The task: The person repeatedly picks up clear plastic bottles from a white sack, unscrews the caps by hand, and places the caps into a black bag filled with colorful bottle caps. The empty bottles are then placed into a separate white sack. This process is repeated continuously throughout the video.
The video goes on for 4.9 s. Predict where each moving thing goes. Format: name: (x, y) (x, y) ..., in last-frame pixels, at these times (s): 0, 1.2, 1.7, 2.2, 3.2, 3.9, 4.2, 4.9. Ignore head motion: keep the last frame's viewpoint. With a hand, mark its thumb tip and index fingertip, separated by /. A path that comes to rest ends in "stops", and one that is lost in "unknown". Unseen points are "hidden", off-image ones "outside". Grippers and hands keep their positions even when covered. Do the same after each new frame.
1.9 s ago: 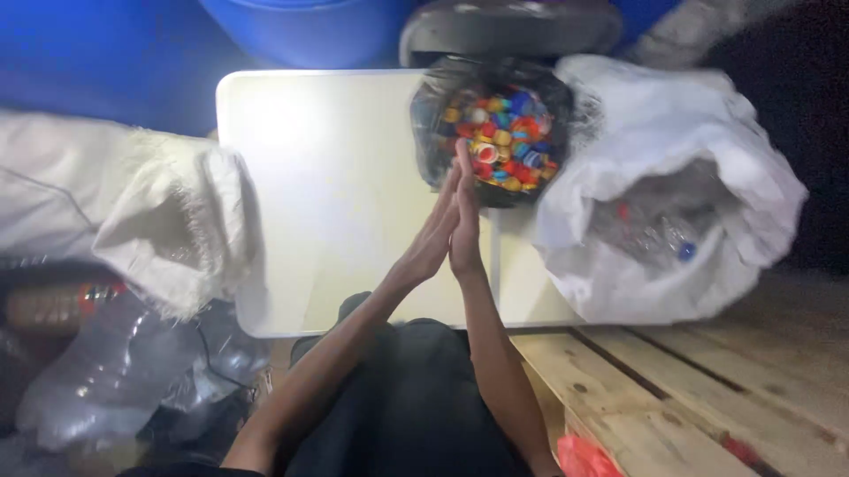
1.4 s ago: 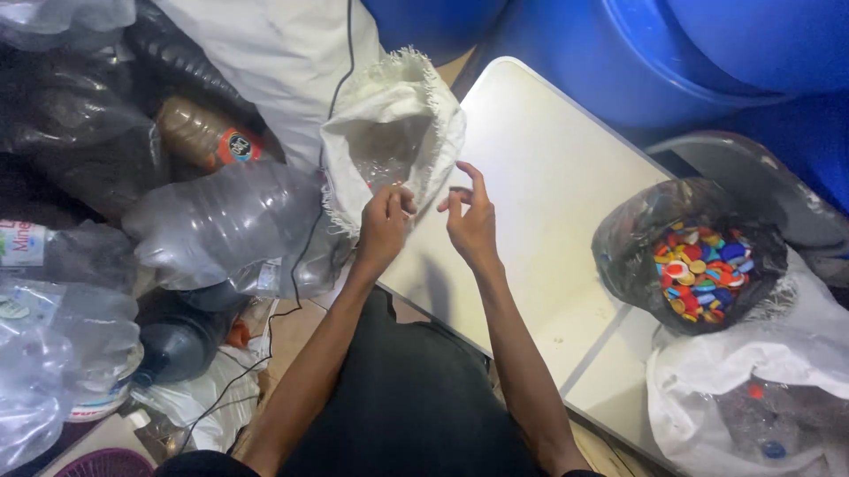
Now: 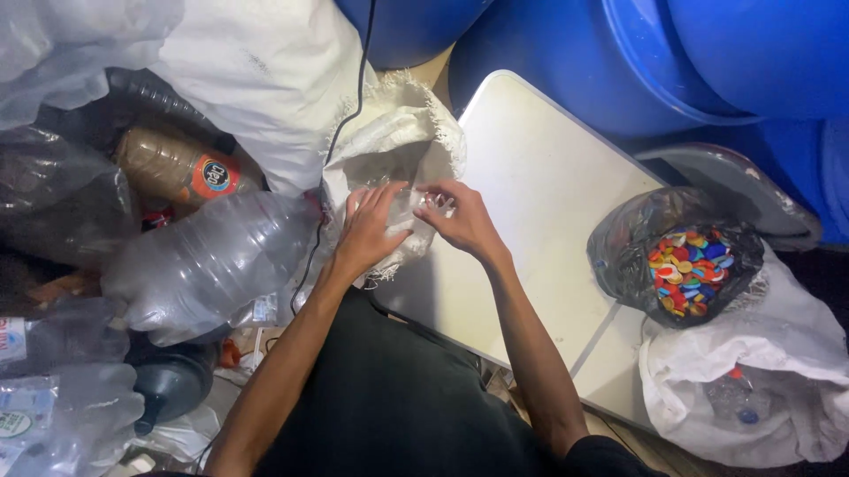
small clear plastic bottle: (409, 205) (648, 323) (692, 323) (701, 324) (689, 326) (685, 326) (681, 326) (682, 334)
red bottle cap: hidden hidden hidden hidden hidden (690, 278) (694, 289) (706, 320)
white cap with red inside: (667, 272) (667, 272) (667, 272) (683, 282) hidden hidden hidden (765, 341)
left hand: (408, 236)/(404, 184) (664, 322)/(652, 294) (721, 333)/(709, 303) (721, 332)/(710, 299) (707, 346)/(702, 305) (703, 344)/(697, 303) (698, 344)/(693, 305) (699, 355)/(696, 312)
right hand: (416, 214)/(418, 191) (649, 353)/(654, 329) (687, 343)/(676, 329) (720, 306)/(720, 301) (688, 286)/(697, 279) (687, 277)/(694, 277) (695, 278)/(694, 281) (714, 328)/(704, 314)

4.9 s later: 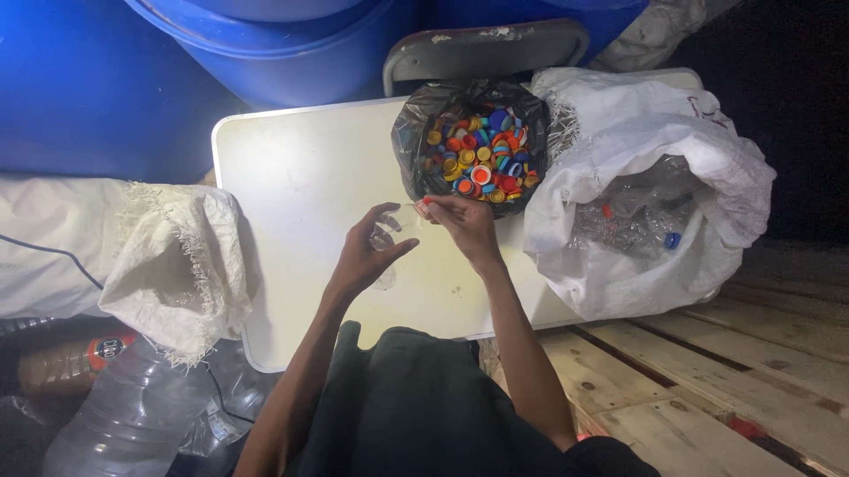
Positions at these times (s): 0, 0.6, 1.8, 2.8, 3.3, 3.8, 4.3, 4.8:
small clear plastic bottle: (391, 238) (388, 264) (398, 291) (404, 313) (418, 301) (451, 272) (498, 274) (508, 278)
red bottle cap: (426, 204) (429, 229) (443, 271) (440, 258) (463, 271) (465, 222) (483, 274) (479, 287)
left hand: (416, 244)/(397, 208) (414, 270)/(402, 227) (410, 306)/(412, 254) (414, 285)/(439, 280) (449, 314)/(435, 268) (471, 268)/(458, 237) (506, 301)/(508, 239) (506, 306)/(519, 246)
right hand: (432, 206)/(427, 198) (431, 241)/(427, 217) (449, 260)/(451, 272) (450, 269)/(440, 245) (470, 282)/(462, 259) (467, 298)/(467, 257) (480, 289)/(501, 254) (502, 286)/(516, 254)

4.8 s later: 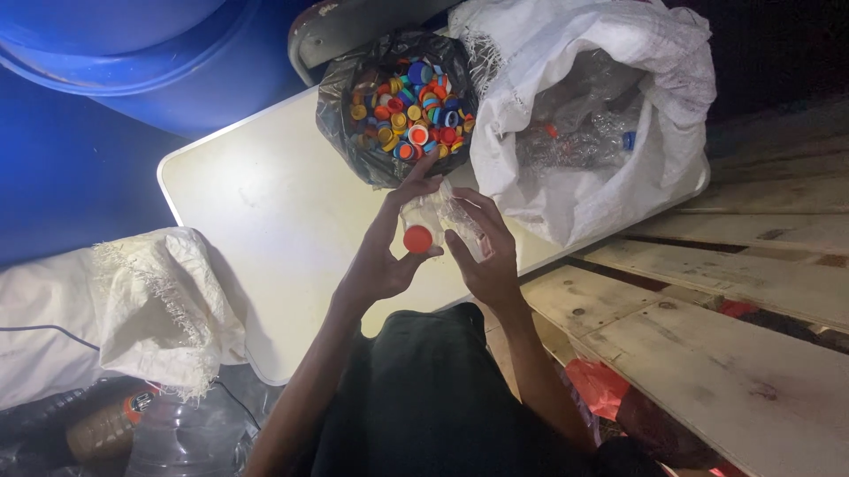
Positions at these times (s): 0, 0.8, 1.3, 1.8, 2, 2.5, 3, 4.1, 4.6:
small clear plastic bottle: (444, 223) (517, 161) (544, 136) hidden hidden hidden hidden hidden hidden
red bottle cap: (418, 240) (545, 126) (535, 113) hidden hidden hidden hidden hidden hidden
left hand: (446, 251)/(434, 187) (498, 207)/(492, 160) (492, 91)/(469, 67) (492, 93)/(486, 89) (496, 99)/(491, 93) (410, 186)/(417, 162) (243, 332)/(275, 326) (222, 358)/(217, 367) (209, 348)/(196, 346)
right hand: (447, 234)/(452, 197) (508, 200)/(503, 189) (531, 137)/(552, 131) (517, 109)/(526, 99) (508, 104)/(527, 79) (402, 210)/(411, 172) (323, 280)/(343, 299) (230, 307)/(211, 306) (196, 337)/(172, 330)

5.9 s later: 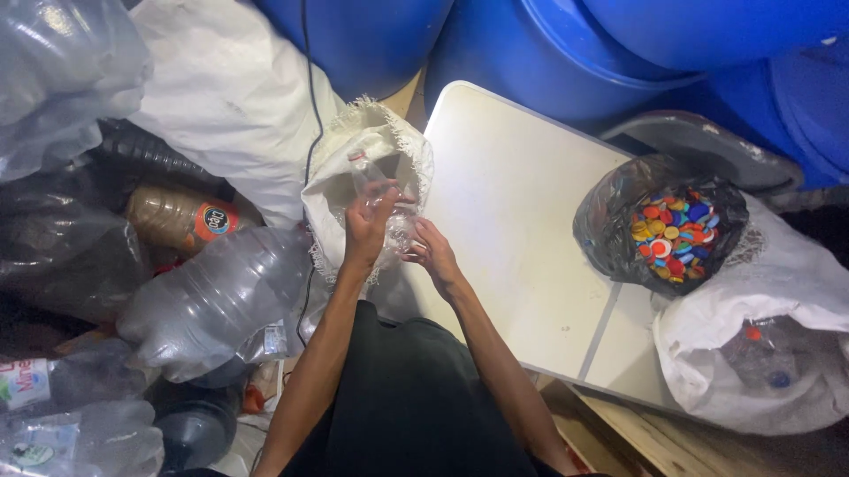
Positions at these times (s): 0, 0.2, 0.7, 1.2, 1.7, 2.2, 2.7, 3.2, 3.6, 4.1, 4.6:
small clear plastic bottle: (385, 205) (447, 221) (591, 254) (709, 267) (720, 254) (717, 241) (711, 242) (699, 243) (709, 239) stops
left hand: (389, 190)/(394, 182) (452, 214)/(449, 194) (559, 258)/(553, 243) (656, 270)/(643, 258) (665, 260)/(655, 244) (663, 252)/(656, 234) (661, 252)/(649, 234) stops
right hand: (421, 224)/(408, 218) (460, 238)/(443, 229) (569, 285)/(555, 270) (635, 286)/(628, 272) (668, 246)/(674, 244) (650, 242)/(668, 238) (652, 243)/(660, 242) (713, 236)/(730, 232) (703, 238)/(697, 225) (696, 242)/(721, 222) (677, 244)/(701, 231)

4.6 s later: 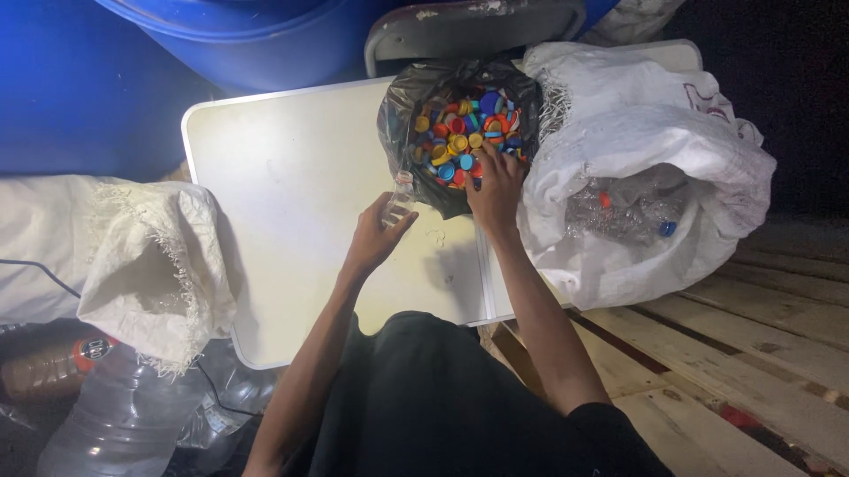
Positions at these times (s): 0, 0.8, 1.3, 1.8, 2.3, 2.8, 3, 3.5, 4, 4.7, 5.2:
small clear plastic bottle: (397, 205) (401, 202) (432, 268) (432, 268) (432, 268) (432, 268) (421, 261) (415, 265) (378, 275) (314, 369) (312, 392)
red bottle cap: hidden (474, 174) (449, 185) (450, 198) (454, 188) (459, 199) (426, 226) (427, 241) (428, 219) (414, 262) (427, 273)
left hand: (415, 215)/(405, 201) (416, 213)/(402, 196) (445, 194)/(448, 180) (449, 209)/(451, 187) (444, 196)/(444, 173) (400, 228)/(390, 219) (415, 238)/(394, 230) (413, 238)/(404, 228) (416, 260)/(403, 232) (404, 290)/(395, 259) (406, 287)/(403, 260)
right hand: (467, 177)/(476, 152) (464, 175)/(471, 170) (446, 202)/(455, 192) (453, 201)/(457, 185) (448, 202)/(450, 193) (454, 206)/(456, 193) (424, 221)/(426, 224) (428, 234)/(429, 242) (433, 213)/(433, 214) (414, 276)/(418, 265) (427, 282)/(427, 266)

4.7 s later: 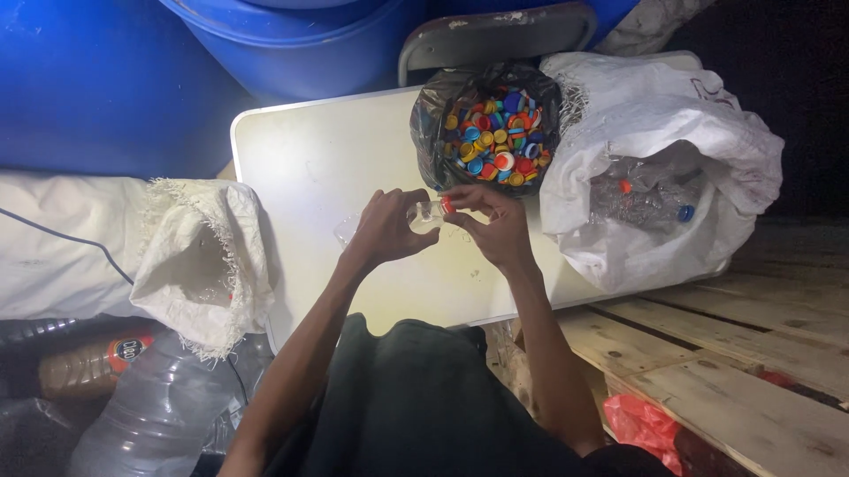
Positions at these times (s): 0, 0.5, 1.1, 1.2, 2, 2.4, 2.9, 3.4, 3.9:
small clear plastic bottle: (387, 223) (391, 227) (397, 233) (399, 233) (411, 232) (471, 231) (510, 216) (604, 234) (689, 203)
red bottle cap: (447, 205) (460, 211) (465, 219) (467, 221) (467, 229) (447, 164) (467, 152) (515, 159) (646, 155)
left hand: (436, 234)/(427, 208) (438, 230)/(436, 205) (441, 243)/(438, 219) (439, 241)/(441, 216) (436, 239)/(447, 204) (455, 197)/(447, 186) (464, 192)/(468, 177) (518, 203)/(514, 184) (586, 185)/(594, 169)
right hand: (447, 219)/(451, 207) (460, 221)/(461, 203) (471, 225)/(469, 216) (470, 225)/(471, 222) (474, 214)/(477, 244) (474, 234)/(461, 219) (483, 235)/(475, 220) (515, 260)/(524, 235) (613, 232)/(623, 229)

